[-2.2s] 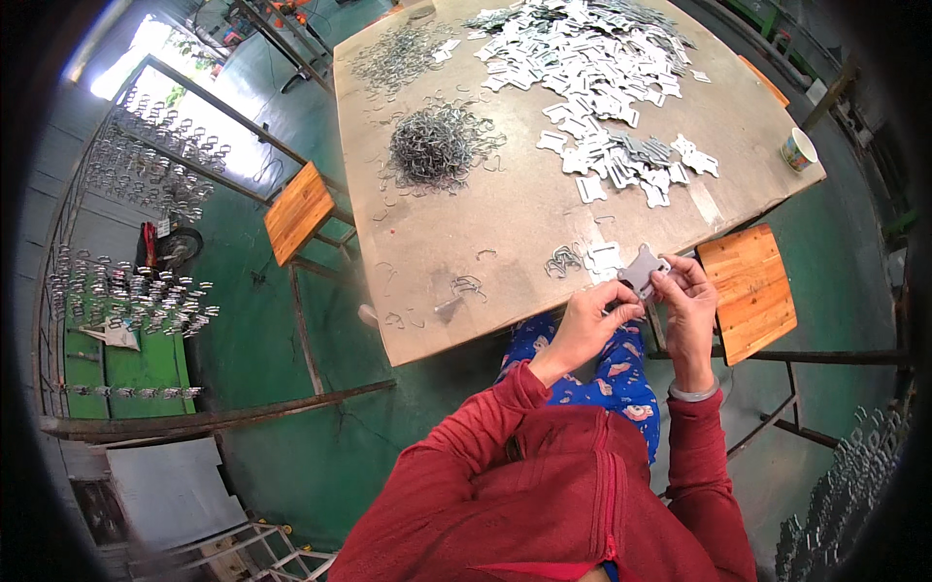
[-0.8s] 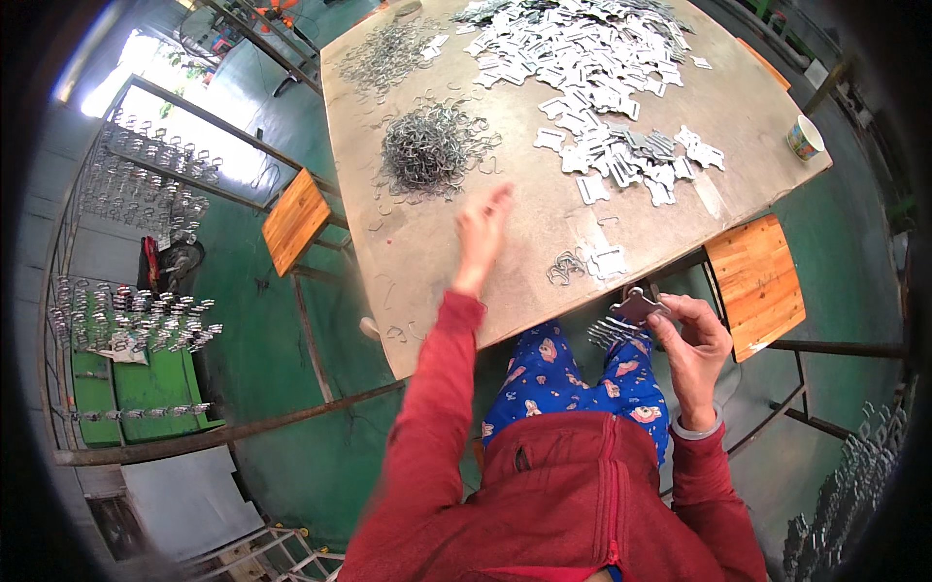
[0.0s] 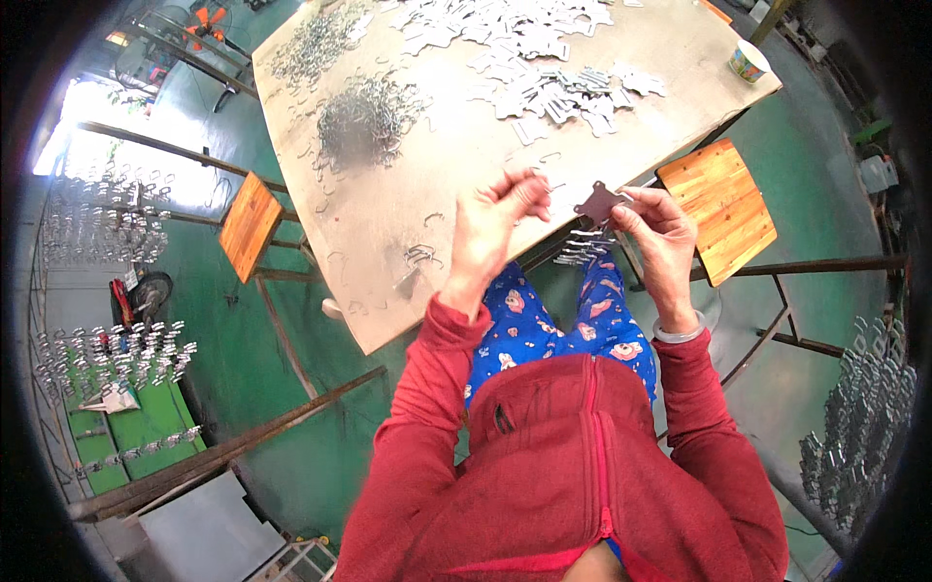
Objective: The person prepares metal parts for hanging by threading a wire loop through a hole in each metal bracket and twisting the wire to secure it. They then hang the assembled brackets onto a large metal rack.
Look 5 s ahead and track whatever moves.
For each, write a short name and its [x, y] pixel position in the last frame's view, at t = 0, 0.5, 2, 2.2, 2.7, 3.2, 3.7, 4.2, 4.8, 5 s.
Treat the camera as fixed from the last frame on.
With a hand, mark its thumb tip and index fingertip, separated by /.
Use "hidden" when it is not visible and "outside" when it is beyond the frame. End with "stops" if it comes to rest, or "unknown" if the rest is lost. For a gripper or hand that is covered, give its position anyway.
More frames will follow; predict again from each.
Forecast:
flat metal bracket: [556, 196] [556, 196] [556, 196] [556, 196] [556, 196] [556, 196] [556, 196] [561, 201] [652, 190] [654, 206]
left hand: [536, 181]/[543, 179] [597, 189]/[593, 186] [616, 228]/[620, 224] [589, 229]/[593, 223] [597, 235]/[602, 229] [643, 307]/[647, 302] [480, 185]/[477, 186] [375, 203]/[377, 203] [382, 160]/[378, 158] [389, 159]/[378, 163]

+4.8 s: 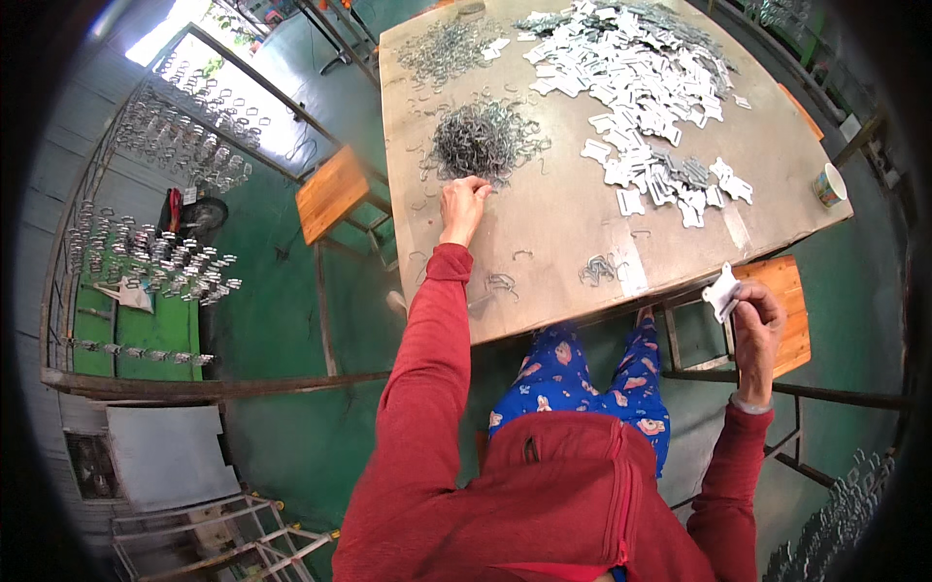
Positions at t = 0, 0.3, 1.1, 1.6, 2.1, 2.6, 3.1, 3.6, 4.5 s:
flat metal bracket: [721, 292] [717, 306] [667, 315] [692, 326] [688, 312] [676, 315] [654, 324] [661, 316] [675, 327]
left hand: [488, 186]/[484, 183] [491, 186]/[480, 187] [597, 222]/[598, 220] [568, 249]/[573, 247] [564, 254]/[561, 249] [549, 218]/[546, 216] [643, 306]/[646, 302] [655, 304]/[657, 301] [660, 325]/[659, 319]
right hand: [734, 308]/[739, 292] [726, 309]/[741, 285] [675, 322]/[681, 306] [696, 334]/[701, 318] [695, 322]/[700, 306] [683, 326]/[685, 308] [660, 331]/[660, 316] [663, 335]/[666, 319] [705, 227]/[701, 215]

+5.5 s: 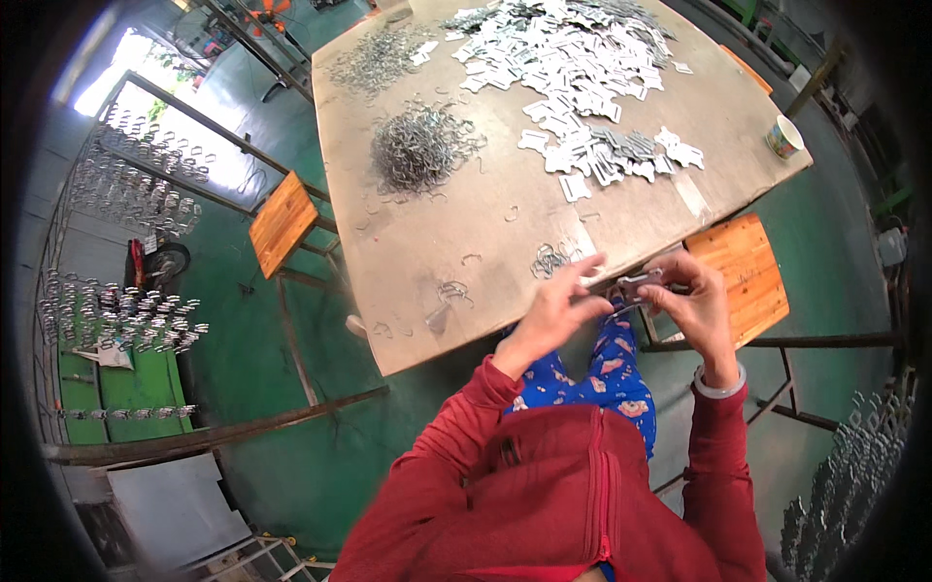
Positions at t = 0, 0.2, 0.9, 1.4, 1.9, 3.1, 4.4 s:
flat metal bracket: hidden hidden hidden hidden hidden [640, 265] [648, 294]
left hand: [605, 297]/[601, 268] [520, 222]/[516, 213] [633, 285]/[632, 279] [639, 282]/[640, 277] [637, 298]/[635, 293] [640, 308]/[638, 304] [453, 206]/[448, 203]
right hand: [645, 289]/[647, 271] [650, 288]/[645, 256] [649, 302]/[645, 293] [650, 304]/[649, 292] [637, 169]/[644, 165] [659, 270]/[657, 250] [666, 297]/[672, 281]

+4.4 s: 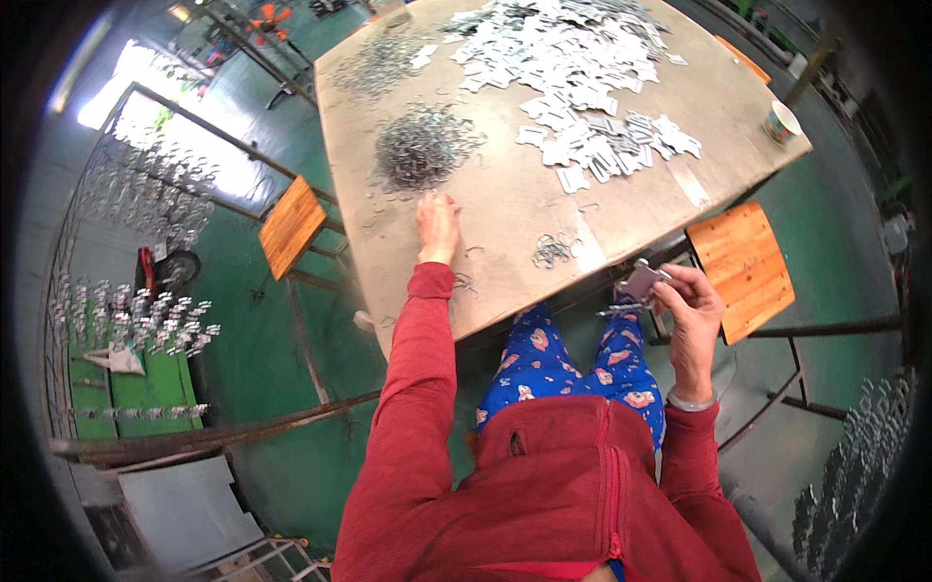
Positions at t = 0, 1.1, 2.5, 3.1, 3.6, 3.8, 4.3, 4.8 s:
flat metal bracket: [641, 281] [627, 296] hidden hidden hidden hidden hidden hidden
flat metal bracket: hidden hidden [632, 193] [646, 246] [640, 278] [653, 292] [643, 316] [638, 305]
left hand: [453, 207]/[448, 204] [623, 272]/[626, 271] [619, 282]/[616, 274] [622, 276]/[621, 273] [474, 163]/[463, 169] [477, 172]/[473, 168] [605, 227]/[604, 221] [458, 179]/[457, 175]
right hand: [658, 283]/[664, 267] [644, 299]/[650, 284] [632, 200]/[634, 184] [651, 250]/[647, 223] [657, 277]/[657, 269] [664, 291]/[666, 285] [662, 309]/[657, 303] [658, 300]/[655, 294]

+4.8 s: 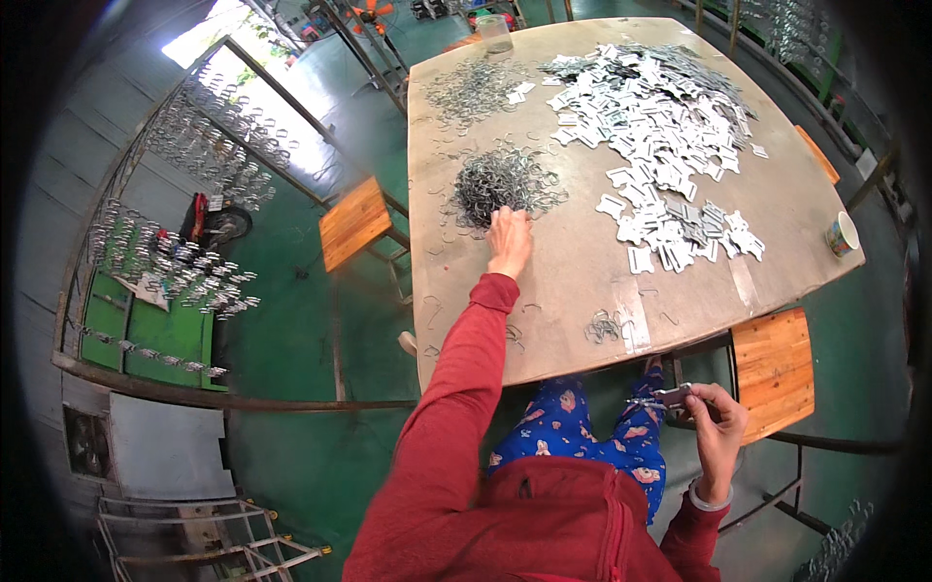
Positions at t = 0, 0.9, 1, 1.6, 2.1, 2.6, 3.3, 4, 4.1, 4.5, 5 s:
flat metal bracket: hidden hidden hidden hidden hidden hidden hidden [681, 292] [681, 316] [688, 338] [667, 375]
S-shaped wire hook: hidden [680, 376] [677, 380] [665, 375] [671, 366] [669, 373] [675, 395] [666, 373] [665, 366] [672, 370] hidden
left hand: [534, 227]/[533, 222] [674, 383]/[677, 378] [672, 384]/[674, 383] [658, 374]/[664, 377] [663, 366]/[669, 370] [660, 375]/[668, 375] [666, 395]/[666, 384] [657, 377]/[658, 368] [658, 372]/[659, 364] [668, 378]/[667, 374] [648, 376]/[651, 352]
right hand: [690, 398]/[689, 391] [682, 397]/[681, 388] [677, 403]/[678, 392] [670, 399]/[671, 388] [676, 393]/[677, 385] [672, 401]/[674, 392] [692, 396]/[693, 382] [687, 299]/[709, 258] [694, 321]/[714, 277] [703, 349]/[724, 300] [683, 384]/[694, 354]

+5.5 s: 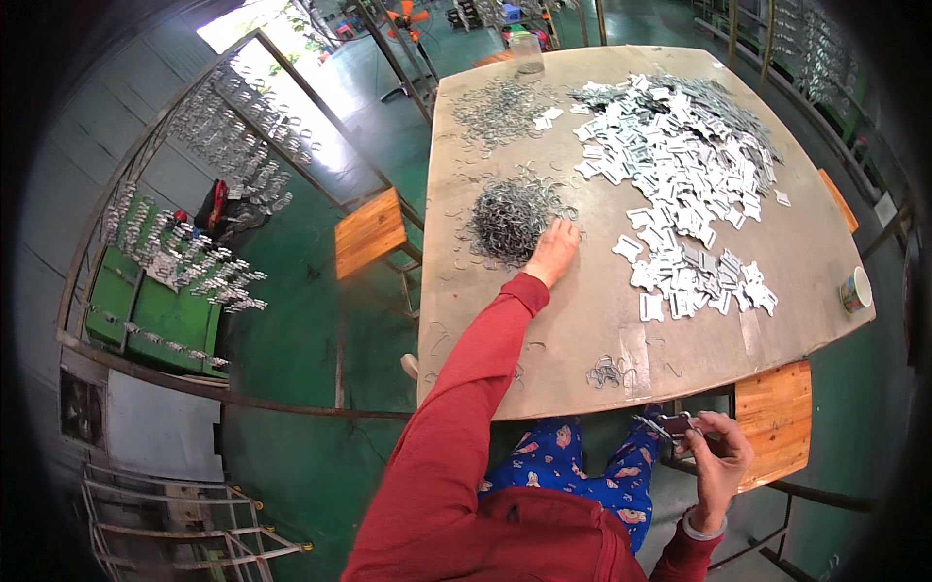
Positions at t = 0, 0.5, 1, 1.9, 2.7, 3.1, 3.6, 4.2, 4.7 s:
flat metal bracket: [677, 425] [663, 420] [657, 437] hidden hidden hidden hidden hidden hidden
flat metal bracket: hidden hidden hidden hidden [697, 382] [675, 373] [675, 398] [661, 414] [667, 417]
left hand: [571, 241]/[572, 237] [642, 350]/[645, 354] [659, 416]/[667, 414] [653, 442]/[651, 437] [664, 437]/[664, 429] [653, 414]/[654, 410] [654, 426]/[653, 421] [580, 253]/[577, 249] [658, 377]/[664, 373]
right hand: [689, 434]/[700, 416] [680, 430]/[688, 414] [669, 448]/[675, 436] [684, 301]/[691, 289] [703, 392]/[714, 370] [684, 386]/[690, 362] [691, 399]/[694, 383] [679, 420]/[678, 413] [686, 423]/[685, 413]

